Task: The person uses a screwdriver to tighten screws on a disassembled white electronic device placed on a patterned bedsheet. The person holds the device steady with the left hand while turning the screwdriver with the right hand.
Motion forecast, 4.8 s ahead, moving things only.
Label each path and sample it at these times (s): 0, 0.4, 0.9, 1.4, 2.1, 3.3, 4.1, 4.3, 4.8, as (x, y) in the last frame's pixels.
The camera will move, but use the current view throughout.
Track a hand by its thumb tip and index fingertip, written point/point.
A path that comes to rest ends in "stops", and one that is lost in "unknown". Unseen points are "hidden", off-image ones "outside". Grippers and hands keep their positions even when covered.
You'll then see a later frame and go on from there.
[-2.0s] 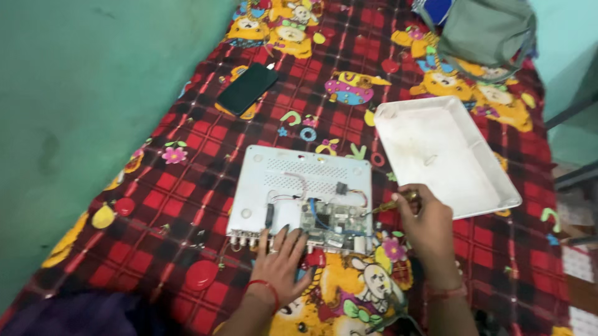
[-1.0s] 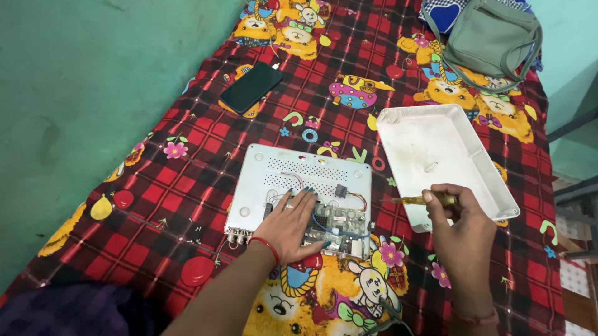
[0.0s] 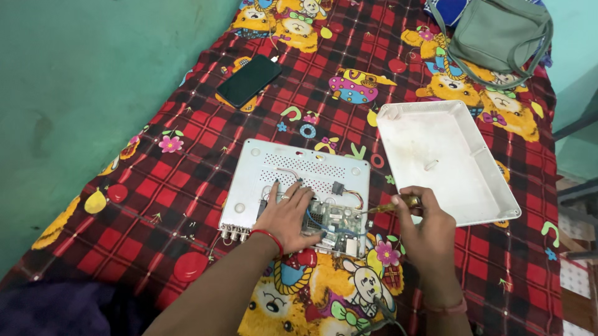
right hand: (396, 198)/(405, 194) (398, 199)/(410, 193) (392, 197)/(401, 191) (391, 198)/(400, 193) (390, 197)/(399, 192) (390, 196)/(398, 191) (386, 194)/(404, 194) (383, 194)/(404, 202) (380, 193)/(404, 204)

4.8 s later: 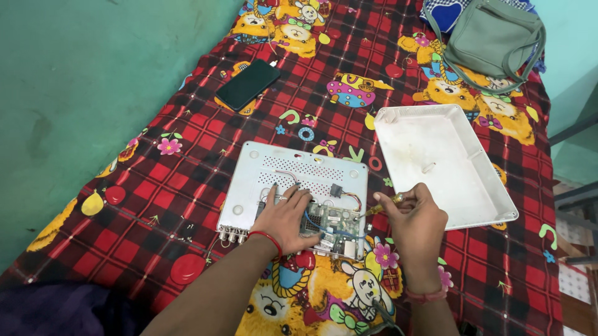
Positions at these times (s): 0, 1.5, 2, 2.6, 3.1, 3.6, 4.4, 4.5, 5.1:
right hand: (378, 196)/(402, 206) (370, 201)/(371, 192) (389, 200)/(388, 188) (408, 195)/(393, 205) (415, 186)/(408, 210) (411, 189)/(400, 209) (396, 177)/(384, 193) (395, 171)/(394, 186) (376, 194)/(397, 198)

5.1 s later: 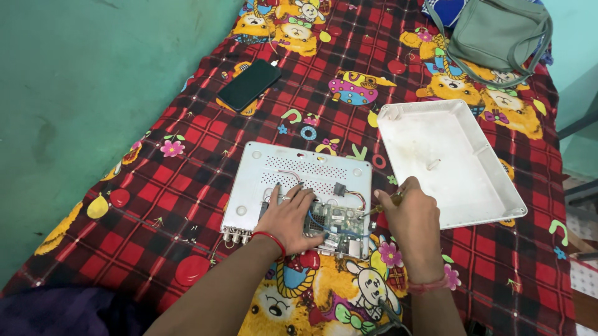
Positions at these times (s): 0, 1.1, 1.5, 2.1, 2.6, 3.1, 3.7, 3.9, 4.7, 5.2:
right hand: (378, 193)/(399, 197) (413, 173)/(399, 196) (426, 178)/(418, 205) (383, 180)/(397, 197) (371, 195)/(390, 197) (381, 198)/(385, 201) (387, 210)/(388, 204) (379, 202)/(387, 205) (383, 207)/(385, 207) (405, 184)/(406, 183)

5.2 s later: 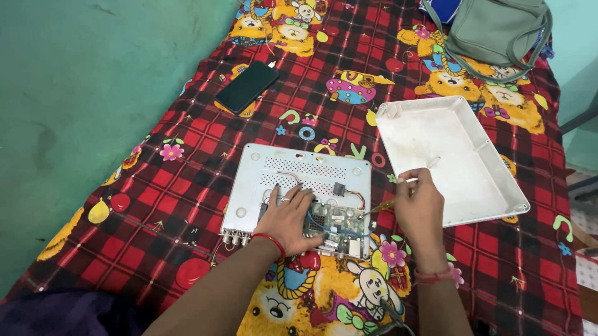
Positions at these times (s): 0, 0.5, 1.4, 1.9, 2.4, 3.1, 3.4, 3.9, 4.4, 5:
yellow-handled screwdriver: (386, 204) (386, 200) (374, 204) (373, 209) (376, 202) (373, 207) stops
left hand: (322, 238)/(309, 195) (321, 237)/(311, 188) (330, 235)/(325, 193) stops
right hand: (403, 181)/(404, 180) (428, 170)/(400, 187) (400, 173)/(387, 190) (410, 166)/(400, 198) (387, 170)/(397, 189) (375, 202)/(380, 202) (373, 208)/(378, 206) (378, 190)/(384, 196) (379, 200)/(387, 195) (380, 202)/(383, 195)

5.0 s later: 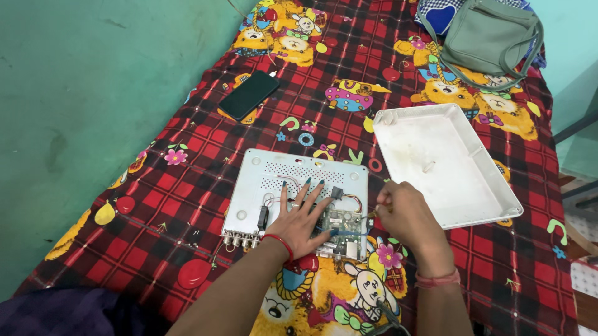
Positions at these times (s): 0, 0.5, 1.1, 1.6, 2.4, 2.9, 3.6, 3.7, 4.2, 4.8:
right hand: (380, 207)/(384, 200) (372, 195)/(382, 193) (372, 200)/(376, 199) (372, 203)/(375, 201) (376, 196)/(381, 191) (369, 202)/(372, 196) (382, 198)/(382, 187) (386, 202)/(386, 193) (380, 200)/(385, 189) (398, 206)/(391, 193)

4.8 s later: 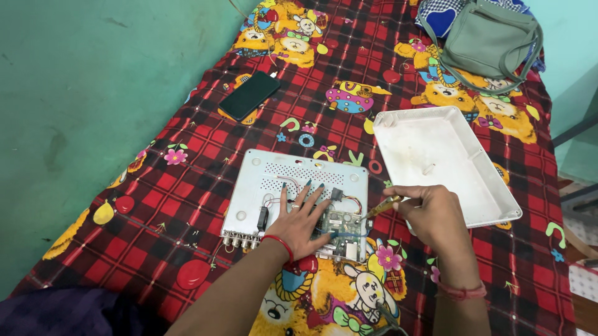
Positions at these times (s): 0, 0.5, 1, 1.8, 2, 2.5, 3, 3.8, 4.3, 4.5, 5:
right hand: (399, 208)/(392, 195) (384, 200)/(387, 195) (393, 203)/(393, 193) (388, 201)/(386, 191) (396, 204)/(384, 193) (391, 197)/(391, 190) (393, 202)/(390, 185) (393, 198)/(392, 192) (389, 204)/(390, 199) (386, 204)/(384, 196) (394, 208)/(396, 187)

